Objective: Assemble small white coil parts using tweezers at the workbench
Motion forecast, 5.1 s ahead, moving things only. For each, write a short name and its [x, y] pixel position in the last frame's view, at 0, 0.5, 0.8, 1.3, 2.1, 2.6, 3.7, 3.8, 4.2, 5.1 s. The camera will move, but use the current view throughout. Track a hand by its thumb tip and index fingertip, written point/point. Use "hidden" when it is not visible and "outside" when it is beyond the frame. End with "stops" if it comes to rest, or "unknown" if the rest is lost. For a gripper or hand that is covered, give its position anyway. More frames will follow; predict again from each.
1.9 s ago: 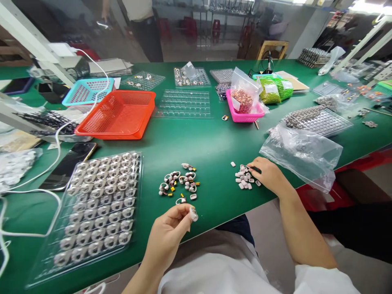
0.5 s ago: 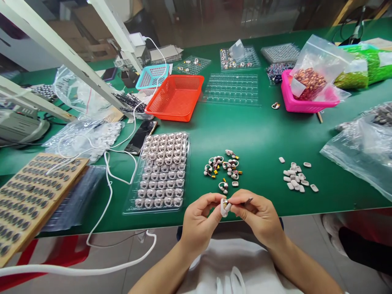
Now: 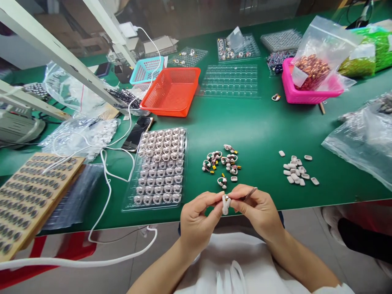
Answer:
metal tweezers: [249, 194] [250, 190] [250, 189] [252, 192] [249, 197] [248, 206] [251, 211] [252, 211] [250, 226] [261, 239]
white curved coil part: [225, 204] [227, 203] [230, 202] [233, 202] [233, 209] [230, 215] [229, 215] [230, 215] [230, 208] [237, 212]
left hand: [224, 204]/[226, 196] [225, 204]/[231, 195] [224, 205]/[233, 194] [229, 207]/[235, 195] [227, 210]/[235, 202] [224, 216]/[236, 205] [228, 212]/[226, 204] [228, 211]/[226, 204] [230, 203]/[226, 200] [238, 211]/[231, 206]
right hand: [231, 203]/[229, 199] [232, 202]/[231, 197] [233, 201]/[231, 196] [235, 200]/[233, 196] [233, 206]/[231, 200] [233, 214]/[232, 210] [236, 216]/[233, 207] [236, 215]/[235, 207] [242, 211]/[235, 204] [241, 214]/[238, 205]

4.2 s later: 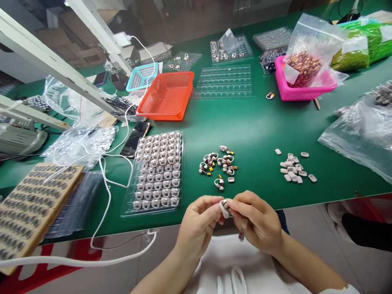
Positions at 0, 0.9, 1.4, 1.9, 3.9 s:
metal tweezers: [243, 227] [253, 240] [250, 234] [239, 242] hidden
white curved coil part: [224, 209] [231, 213] [229, 212] [227, 210] [234, 212]
left hand: [223, 204]/[221, 201] [230, 212]/[225, 207] [228, 215]/[226, 210] [226, 213]/[222, 208] [231, 236]/[227, 193]

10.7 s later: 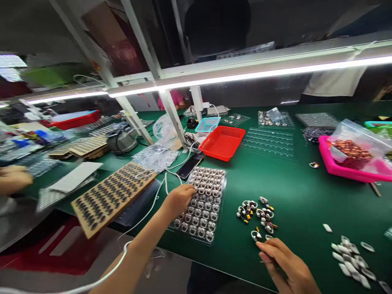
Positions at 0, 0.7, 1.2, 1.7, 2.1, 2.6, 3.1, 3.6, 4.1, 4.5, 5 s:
metal tweezers: hidden hidden [294, 247] [281, 250] [278, 246] [278, 242] [282, 258] [285, 260] [280, 255] [282, 257] [284, 262]
white curved coil part with yellow tab: [268, 226] [269, 228] [279, 234] [268, 250] [265, 247] [262, 242] [260, 242] [264, 246] [264, 254] stops
left hand: [187, 193]/[194, 195] [257, 242]/[259, 232] [263, 238]/[266, 221] [265, 250]/[271, 243] [263, 250]/[268, 245] [259, 246]/[263, 237] [262, 245]/[267, 242] [264, 249]/[265, 239] [264, 253]/[264, 244] [265, 256]/[266, 249] [264, 257]/[268, 255]
right hand: [265, 258]/[256, 246] [270, 231]/[270, 233] [284, 244]/[285, 249] [277, 257]/[277, 265] [270, 252]/[267, 240] [268, 247]/[265, 241] [271, 255]/[264, 242] [272, 256]/[266, 250] [270, 258]/[265, 261] [270, 256]/[265, 257] [271, 258]/[267, 255]

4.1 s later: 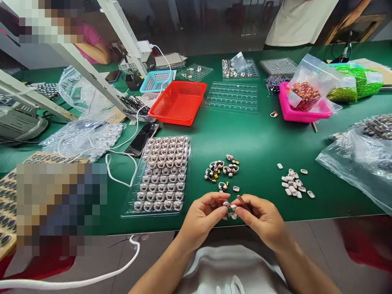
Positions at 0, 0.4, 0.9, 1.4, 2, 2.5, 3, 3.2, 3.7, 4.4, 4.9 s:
metal tweezers: [244, 203] [246, 204] [247, 208] [246, 211] [248, 213] [249, 217] [248, 218] [248, 222] [248, 223] [249, 216] [249, 217]
white curved coil part with yellow tab: [230, 208] [230, 208] [231, 207] [229, 207] [233, 210] [232, 212] [231, 222] [231, 226] [229, 225] [233, 213] [231, 213]
left hand: [229, 208]/[230, 199] [230, 210]/[232, 203] [230, 210]/[234, 206] [229, 209]/[237, 206] [233, 210]/[234, 208] [232, 213]/[234, 212] [234, 224]/[229, 218] [234, 228]/[229, 222] [233, 228]/[227, 225] [231, 217]/[233, 213] [231, 216]/[233, 214]
right hand: [235, 209]/[231, 212] [235, 207]/[232, 208] [236, 208]/[233, 207] [236, 210]/[230, 208] [236, 213]/[232, 209] [236, 214]/[230, 211] [235, 223]/[232, 225] [235, 228]/[231, 229] [235, 227]/[230, 227] [237, 216]/[232, 212] [235, 216]/[230, 213]

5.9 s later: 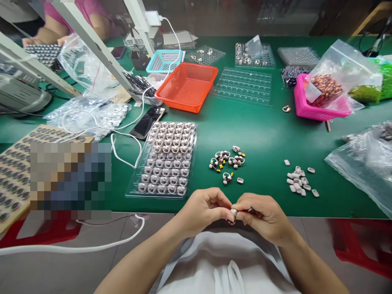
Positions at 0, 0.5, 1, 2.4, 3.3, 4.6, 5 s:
metal tweezers: [252, 212] [247, 209] [245, 220] [251, 197] [249, 203] [243, 191] [240, 190]
white curved coil part with yellow tab: [233, 214] [234, 203] [238, 217] [233, 198] [234, 201] [233, 197] [230, 197]
left hand: [236, 217]/[231, 210] [237, 214]/[233, 216] [243, 224]/[238, 217] [233, 195]/[236, 191] [245, 200]/[237, 196] [231, 199]/[235, 194] [225, 198]/[231, 196]
right hand: [237, 215]/[233, 217] [245, 204]/[233, 198] [243, 207]/[229, 209] [238, 199]/[237, 198] [241, 205]/[238, 206] [235, 195]/[236, 200] [232, 195]/[234, 201]

